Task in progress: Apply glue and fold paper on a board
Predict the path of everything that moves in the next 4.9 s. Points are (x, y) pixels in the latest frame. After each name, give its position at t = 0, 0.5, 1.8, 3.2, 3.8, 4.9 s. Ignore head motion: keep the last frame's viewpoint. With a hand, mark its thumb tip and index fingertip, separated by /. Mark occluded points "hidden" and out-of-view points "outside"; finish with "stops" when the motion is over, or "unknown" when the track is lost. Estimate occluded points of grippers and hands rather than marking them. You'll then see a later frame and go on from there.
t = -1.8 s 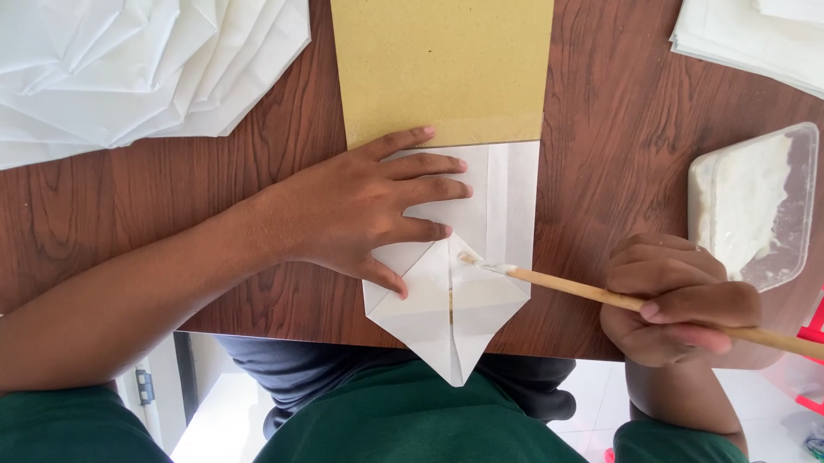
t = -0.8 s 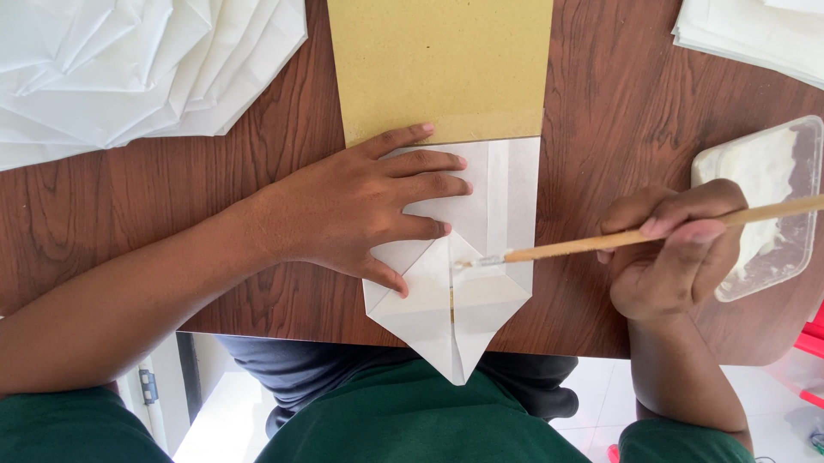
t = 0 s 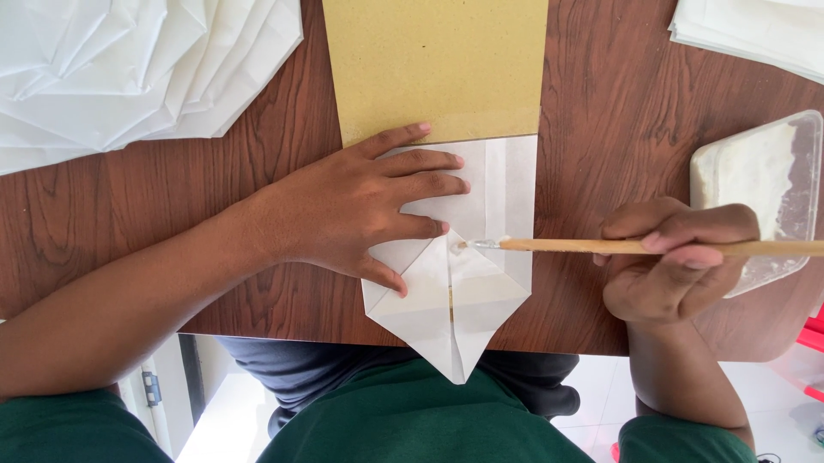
wooden glue brush: (676, 247) (674, 246) (743, 273) (653, 323) (610, 441) (621, 406)
folded white paper bag: (451, 247) (451, 247) (451, 247) (440, 213) (427, 177) (427, 177)
yellow cardboard template board: (440, 123) (440, 123) (440, 123) (434, 41) (418, 37) (418, 37)
left hand: (407, 293)/(440, 229) (410, 294)/(441, 230) (422, 302)/(465, 271) (374, 80)/outside (407, 264)/(448, 135) (397, 279)/(434, 114)
right hand: (712, 249)/(666, 238) (687, 246)/(647, 236) outside/(774, 294) (723, 350)/(682, 324) outside/(593, 413) (605, 420)/(571, 371)

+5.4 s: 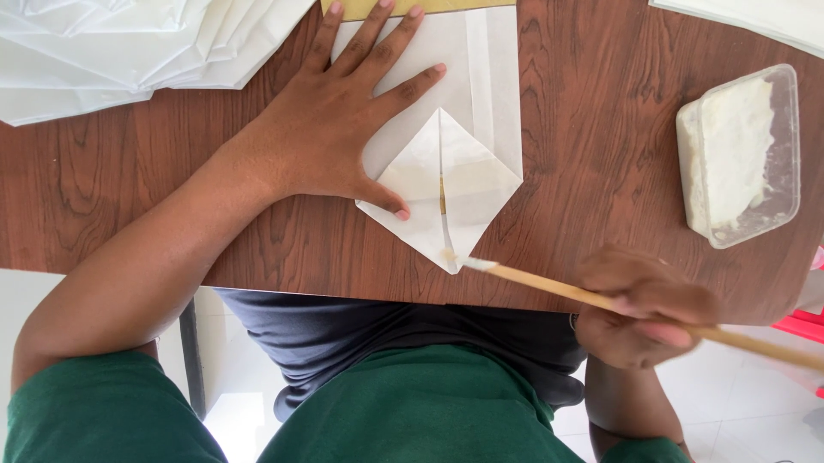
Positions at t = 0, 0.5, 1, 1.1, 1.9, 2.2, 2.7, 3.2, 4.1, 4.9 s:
wooden glue brush: (637, 311) (652, 263) (645, 333) (653, 321) (642, 318) (660, 291) (649, 301) (745, 247) (782, 174) (763, 178)
left hand: (408, 224)/(440, 64) (406, 226)/(443, 67) (406, 225)/(443, 67) (407, 226)/(443, 68) (404, 227)/(442, 68) (410, 229)/(443, 68) (406, 228)/(443, 67) (409, 196)/(434, 104) (394, 165)/(382, 162) (388, 164)/(386, 160)
right hand: (678, 329)/(636, 306) (678, 262)/(636, 257) (652, 345)/(604, 318) (689, 342)/(658, 325) (650, 331)/(610, 301) (711, 313)/(656, 285) (647, 310)/(593, 281) (820, 241)/(798, 204) outside (463, 144)/(457, 138)

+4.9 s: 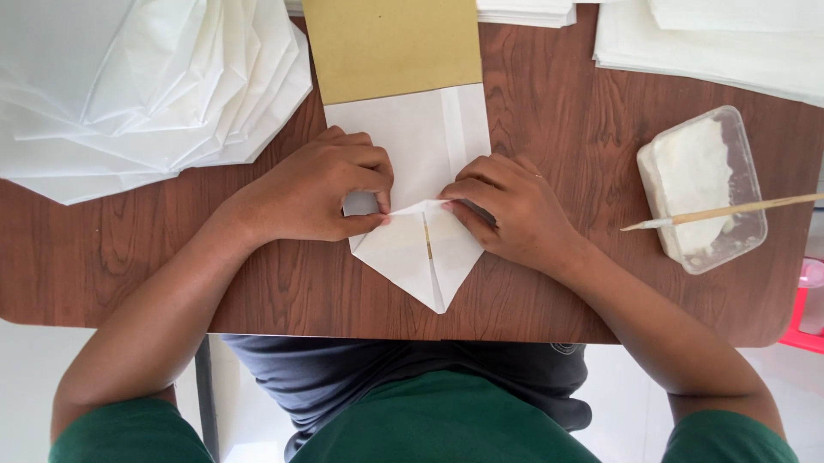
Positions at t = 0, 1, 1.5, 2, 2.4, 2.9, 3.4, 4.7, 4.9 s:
left hand: (383, 219)/(381, 216) (396, 216)/(407, 206) (390, 217)/(415, 212) (387, 214)/(412, 217) (389, 232)/(390, 222) (395, 233)/(388, 222) (399, 266)/(394, 256) (411, 301)/(404, 309) (413, 299)/(406, 306)
right hand: (448, 198)/(442, 193) (455, 192)/(460, 191) (432, 229)/(435, 239) (428, 237)/(436, 246) (440, 235)/(444, 227) (440, 290)/(425, 246) (483, 300)/(482, 286) (469, 288)/(477, 289) (462, 283)/(468, 281)

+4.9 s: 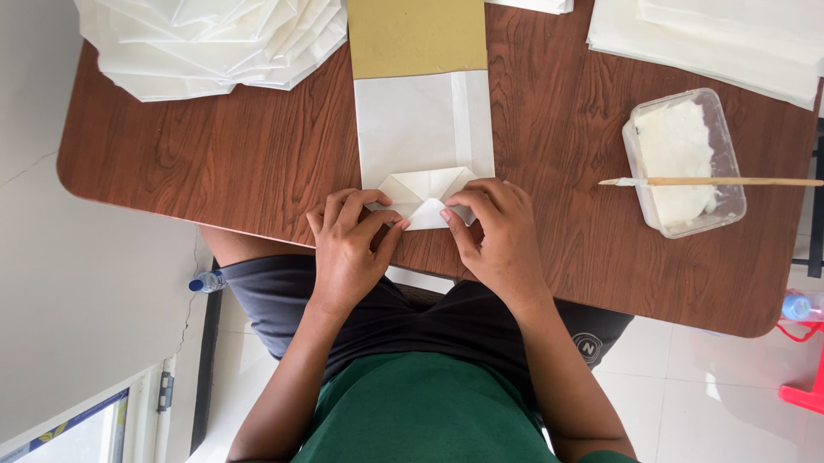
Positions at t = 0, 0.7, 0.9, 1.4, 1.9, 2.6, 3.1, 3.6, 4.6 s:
folded white paper bag: (426, 149) (426, 149) (426, 149) (426, 149) (426, 149) (426, 149) (432, 156) (363, 284) (413, 66)
yellow cardboard template board: (420, 63) (420, 63) (420, 63) (420, 63) (420, 63) (420, 63) (439, 61) (216, 244) (12, 310)
left hand: (401, 221)/(394, 226) (415, 192)/(403, 203) (417, 187)/(406, 196) (415, 190)/(412, 163) (410, 211)/(412, 163) (411, 231)/(415, 212) (421, 257)/(421, 220) (208, 307)/(205, 225) outside
right hand: (444, 208)/(450, 206) (442, 185)/(449, 193) (440, 182)/(447, 190) (454, 204)/(471, 186) (429, 193)/(445, 153) (456, 226)/(460, 205) (443, 232)/(499, 196) (488, 339)/(486, 319) (453, 157)/(453, 192)

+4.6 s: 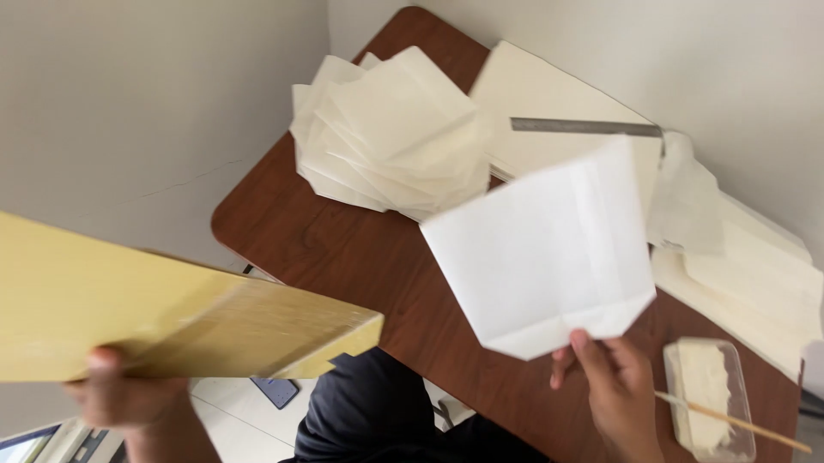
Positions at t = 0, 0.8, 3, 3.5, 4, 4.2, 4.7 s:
folded white paper bag: (547, 251) (422, 102) stops
yellow cardboard template board: (116, 315) (224, 327) hidden hidden (596, 443) outside outside
white paper sheet: (566, 109) (566, 109) (589, 142) (648, 119) (723, 200) (625, 230) (531, 303)
left hand: (99, 349)/(99, 317) (207, 347)/(187, 313) (602, 139)/(607, 139) (660, 98)/(655, 110) (733, 234)/(738, 235) (636, 289)/(650, 290) (496, 366)/(497, 358)
right hand: (577, 333)/(561, 357) (488, 146)/(492, 190) unknown

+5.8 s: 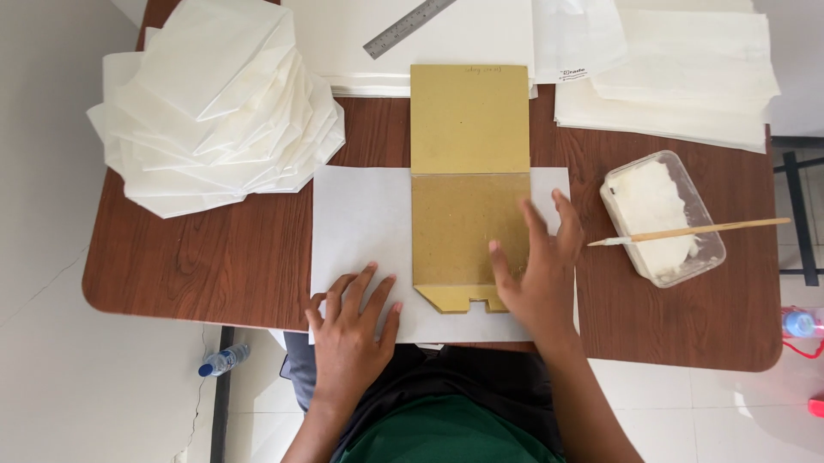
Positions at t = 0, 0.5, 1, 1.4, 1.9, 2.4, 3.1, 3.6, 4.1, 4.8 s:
white paper sheet: (402, 253) (403, 260) (403, 260) (403, 260) (403, 260) (403, 260) (403, 260) (403, 260) (407, 266) (462, 240)
left hand: (396, 302)/(390, 280) (372, 280)/(370, 238) (371, 279)/(366, 238) (371, 278)/(365, 237) (371, 279)/(364, 238) (371, 278)/(364, 237) (371, 278)/(364, 237) (277, 345)/(286, 347) (382, 358)/(371, 358) (503, 308)/(495, 282)
right hand: (494, 243)/(521, 202) (473, 314)/(472, 262) (472, 302)/(475, 262) (475, 301)/(476, 261) (478, 296)/(478, 265) (476, 299)/(479, 268) (478, 304)/(479, 270) (496, 295)/(482, 273) (491, 297)/(481, 272) (513, 306)/(491, 259)

